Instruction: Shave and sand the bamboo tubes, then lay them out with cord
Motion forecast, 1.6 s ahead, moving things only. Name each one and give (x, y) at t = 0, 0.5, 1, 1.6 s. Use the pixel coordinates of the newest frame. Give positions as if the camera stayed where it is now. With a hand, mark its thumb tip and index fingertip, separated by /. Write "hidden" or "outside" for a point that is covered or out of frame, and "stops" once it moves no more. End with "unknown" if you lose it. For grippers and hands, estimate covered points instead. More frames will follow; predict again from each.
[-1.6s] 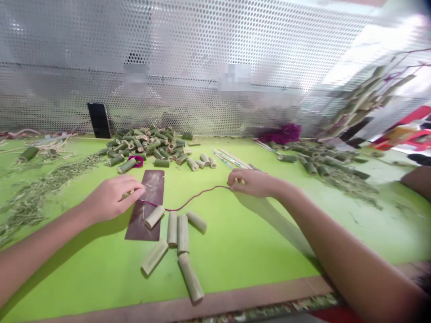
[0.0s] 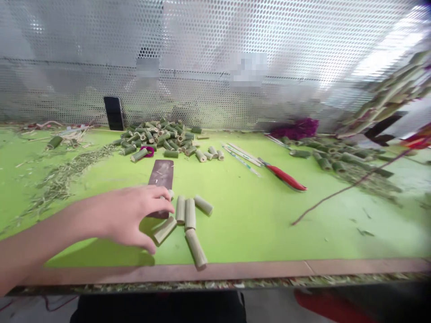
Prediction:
dark red cord: hidden (279, 188) (283, 178) (274, 182)
left hand: (154, 250)/(172, 215) (162, 250)/(175, 211) (202, 170)/(194, 180) (176, 163)/(168, 178)

